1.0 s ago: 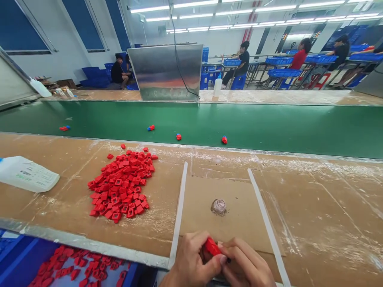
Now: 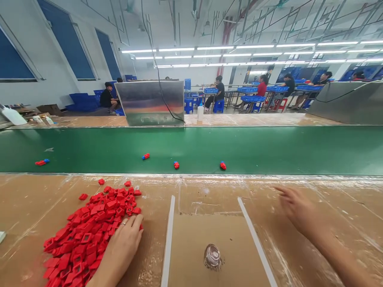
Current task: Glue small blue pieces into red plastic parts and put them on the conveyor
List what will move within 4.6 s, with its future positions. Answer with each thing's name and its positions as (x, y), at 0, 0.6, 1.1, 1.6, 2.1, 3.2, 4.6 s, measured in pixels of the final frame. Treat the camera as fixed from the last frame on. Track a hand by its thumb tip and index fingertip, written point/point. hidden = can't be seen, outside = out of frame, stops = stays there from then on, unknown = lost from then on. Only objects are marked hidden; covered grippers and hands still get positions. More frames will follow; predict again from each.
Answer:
red and blue plastic part: (223, 166) (235, 170) (237, 252) (223, 270) (217, 274) outside outside
red plastic cap: hidden (162, 271) (182, 275) outside outside outside outside
left hand: (137, 228)/(144, 221) (170, 273)/(171, 259) (180, 281)/(184, 259) outside/(192, 279) outside/(192, 282) outside outside
right hand: (264, 186)/(254, 179) (232, 172)/(236, 174) (243, 250)/(235, 246) (232, 263)/(225, 252) (228, 266)/(223, 256) outside outside

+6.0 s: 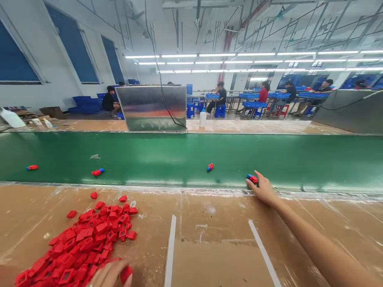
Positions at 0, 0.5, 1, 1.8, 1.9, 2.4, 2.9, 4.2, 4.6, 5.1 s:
red and blue plastic part: (253, 179) (234, 192) (206, 212) stops
red and blue plastic part: (210, 167) (204, 172) (217, 213) outside outside outside outside outside outside outside
right hand: (250, 179)/(254, 173) (201, 175)/(202, 173) (212, 206)/(212, 206) (296, 281)/(281, 267) (292, 282)/(279, 272) outside outside outside outside outside

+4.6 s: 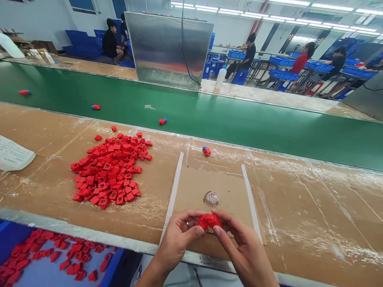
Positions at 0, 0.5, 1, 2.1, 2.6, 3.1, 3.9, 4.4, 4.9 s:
red and blue plastic part: (214, 222) (214, 224) (212, 227) (223, 267) hidden hidden hidden hidden hidden
red and blue plastic part: (163, 121) (163, 121) (163, 121) (163, 121) (163, 121) (163, 121) (222, 131) (297, 176) (242, 201)
red plastic cap: (203, 222) (203, 222) (203, 226) (214, 256) hidden hidden hidden hidden hidden
red plastic cap: hidden hidden hidden hidden hidden hidden (171, 202) (183, 203) (198, 220)
left hand: (205, 230)/(205, 216) (206, 228)/(205, 217) (207, 233)/(208, 223) (236, 279)/(211, 269) (144, 165)/(145, 162) (148, 162)/(152, 165) (176, 204)/(173, 195) (188, 204)/(185, 201) (199, 223)/(197, 215)
right hand: (216, 227)/(211, 215) (214, 230)/(210, 217) (214, 233)/(208, 226) (225, 273)/(221, 266) unknown

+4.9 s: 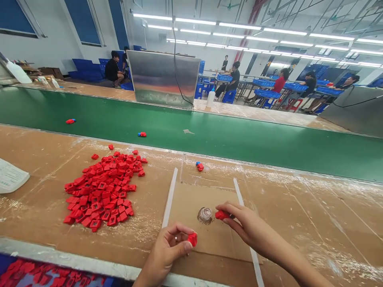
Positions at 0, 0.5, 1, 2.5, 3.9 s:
red and blue plastic part: (223, 215) (212, 210) (208, 212) (192, 237) (194, 248)
left hand: (192, 241)/(191, 234) (192, 243)/(187, 236) (191, 245)/(189, 231) (194, 250)/(193, 236) (201, 253)/(194, 263)
right hand: (224, 216)/(216, 213) (219, 211)/(213, 208) (214, 212)/(209, 211) (203, 243)/(198, 232) (205, 258)/(198, 252)

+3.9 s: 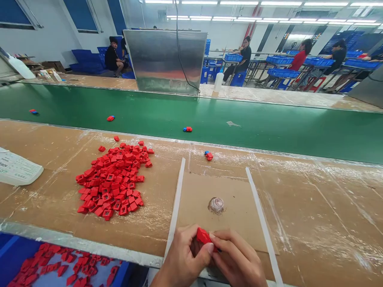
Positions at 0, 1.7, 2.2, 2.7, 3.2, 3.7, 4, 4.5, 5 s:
red and blue plastic part: (188, 129) (188, 129) (212, 122) (229, 176) (216, 200) (213, 203) (210, 205) (208, 201) (208, 225)
red plastic cap: hidden (167, 195) (177, 204) (188, 214) (199, 224) (198, 224) (198, 224) (201, 226) (202, 229)
left hand: (214, 243)/(206, 252) (165, 191)/(171, 188) unknown

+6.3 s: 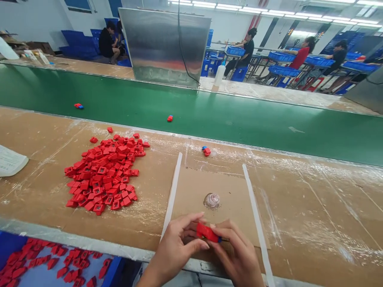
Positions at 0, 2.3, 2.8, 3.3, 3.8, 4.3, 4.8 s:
red and blue plastic part: (170, 119) (170, 119) (213, 117) (264, 187) (227, 197) (214, 202) (211, 205)
right hand: (216, 239)/(210, 234) (188, 128)/(188, 123) (216, 131)/(215, 132) (255, 192)/(244, 183) (232, 199)/(227, 195) (225, 203)/(221, 198) (223, 204)/(220, 199)

